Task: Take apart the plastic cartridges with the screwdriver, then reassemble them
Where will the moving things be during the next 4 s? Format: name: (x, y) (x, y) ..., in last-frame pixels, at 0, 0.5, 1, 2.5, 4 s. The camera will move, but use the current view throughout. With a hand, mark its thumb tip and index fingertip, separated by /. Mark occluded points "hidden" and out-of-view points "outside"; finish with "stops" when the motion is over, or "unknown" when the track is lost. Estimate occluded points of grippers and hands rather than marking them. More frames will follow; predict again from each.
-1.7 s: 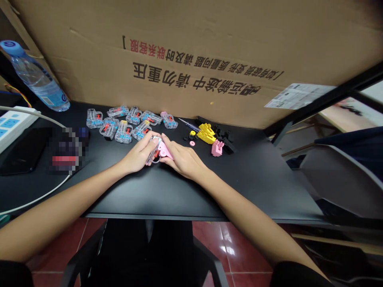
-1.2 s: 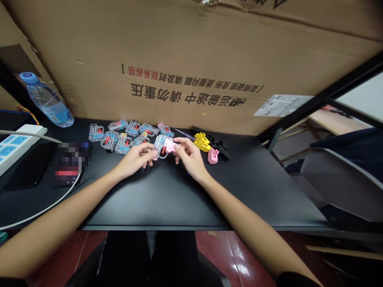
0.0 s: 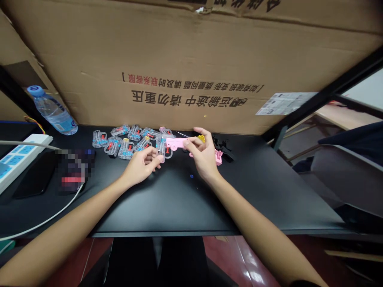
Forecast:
clear cartridge with folding pink grip: (169, 146) (163, 154) (157, 164) (172, 136) (169, 136)
clear plastic cartridge: (166, 132) (166, 132) (170, 142) (177, 179) (166, 163)
left hand: (164, 156)/(157, 159) (161, 157)/(157, 149) (155, 166)/(149, 168) (163, 167)/(169, 168) (155, 161)/(166, 156)
right hand: (178, 144)/(188, 133) (175, 145)/(168, 138) (168, 149)/(164, 143) (171, 150)/(169, 140) (212, 154)/(217, 156)

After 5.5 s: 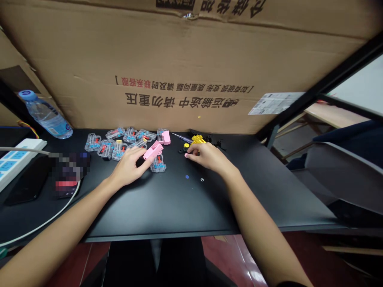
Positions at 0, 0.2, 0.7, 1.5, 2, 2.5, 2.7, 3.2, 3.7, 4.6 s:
pink plastic grip: (153, 151) (153, 151) (154, 153) (156, 156) (157, 155) (158, 160) (158, 161) stops
small pink round cap: (186, 155) (184, 156) (180, 161) (180, 161) (180, 161) (180, 163) (174, 158) (164, 160) hidden hidden
left hand: (152, 158)/(151, 160) (153, 158)/(151, 161) (153, 158)/(151, 162) (157, 162)/(152, 168) (156, 160)/(157, 155) (151, 159)/(159, 153) (152, 160)/(159, 154) stops
right hand: (187, 156)/(187, 156) (185, 157)/(185, 158) (172, 151)/(172, 154) (160, 159)/(161, 159) (175, 147)/(176, 151) (176, 164)/(181, 162) (171, 159)/(176, 159) (166, 161)/(163, 161) (165, 165)/(161, 163) (166, 165)/(159, 161)

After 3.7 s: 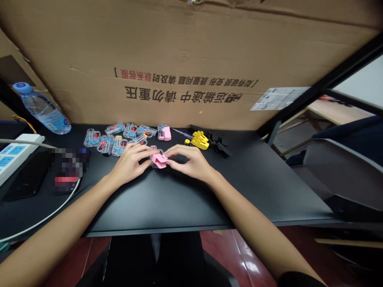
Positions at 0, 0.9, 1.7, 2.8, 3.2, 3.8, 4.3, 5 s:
pink plastic grip: (159, 159) (159, 160) (159, 160) (161, 163) (161, 158) (181, 148) (172, 152) (177, 148)
left hand: (154, 159)/(161, 153) (154, 159)/(161, 153) (154, 159)/(161, 154) (157, 163)/(163, 158) (159, 164)/(165, 157) (158, 170)/(163, 159) (159, 175)/(163, 163) (160, 154)/(157, 162)
right hand: (166, 162)/(163, 159) (167, 161)/(160, 157) (170, 160)/(157, 156) (166, 162)/(159, 159) (167, 166)/(159, 154) (174, 150)/(172, 143) (170, 150)/(163, 150) (173, 141)/(168, 150)

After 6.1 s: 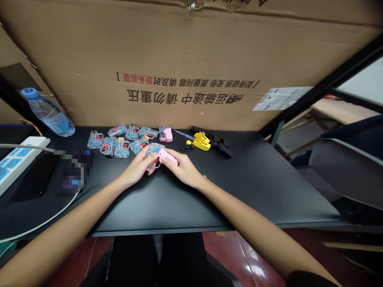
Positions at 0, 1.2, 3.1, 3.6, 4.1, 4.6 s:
clear plastic cartridge: (154, 155) (153, 155) (118, 173) (125, 168) (122, 163) (122, 162)
pink plastic grip: (169, 158) (169, 157) (149, 184) (153, 177) (149, 170) (149, 169)
left hand: (162, 152)/(156, 156) (160, 151)/(159, 154) (136, 172)/(147, 175) (146, 164)/(149, 171) (137, 158)/(149, 166) (140, 161)/(147, 166)
right hand: (162, 158)/(156, 152) (164, 155)/(158, 154) (94, 182)/(84, 174) (92, 178)/(82, 166) (97, 167)/(91, 155) (97, 166)/(90, 157)

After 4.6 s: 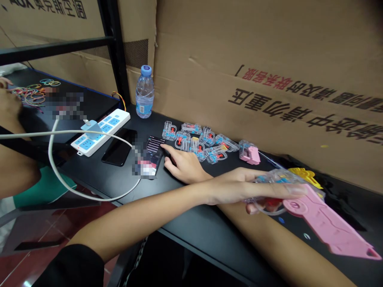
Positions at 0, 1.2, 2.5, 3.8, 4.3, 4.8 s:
left hand: (332, 210)/(282, 203) (337, 216)/(299, 208) (334, 210)/(289, 209) (332, 213)/(287, 209) (335, 214)/(282, 208) (334, 213)/(291, 209)

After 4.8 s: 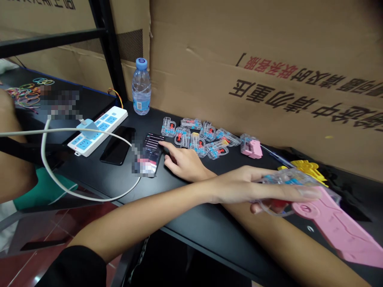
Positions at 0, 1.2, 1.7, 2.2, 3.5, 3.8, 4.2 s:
clear plastic cartridge: (284, 189) (250, 145) (259, 157) (265, 163) (258, 162) (253, 162) (251, 162)
pink plastic grip: (338, 227) (291, 147) (281, 156) (288, 170) (277, 170) (274, 170) (273, 172)
left hand: (347, 214)/(297, 207) (284, 127)/(250, 147) (288, 154)/(260, 155) (289, 167)/(262, 170) (278, 165)/(259, 160) (275, 166)/(257, 150) (275, 166)/(255, 149)
right hand: (168, 156)/(159, 142) (181, 172)/(168, 165) (300, 168)/(281, 165) (275, 179)/(275, 156) (269, 175)/(262, 160) (269, 176)/(259, 164) (272, 179)/(261, 165)

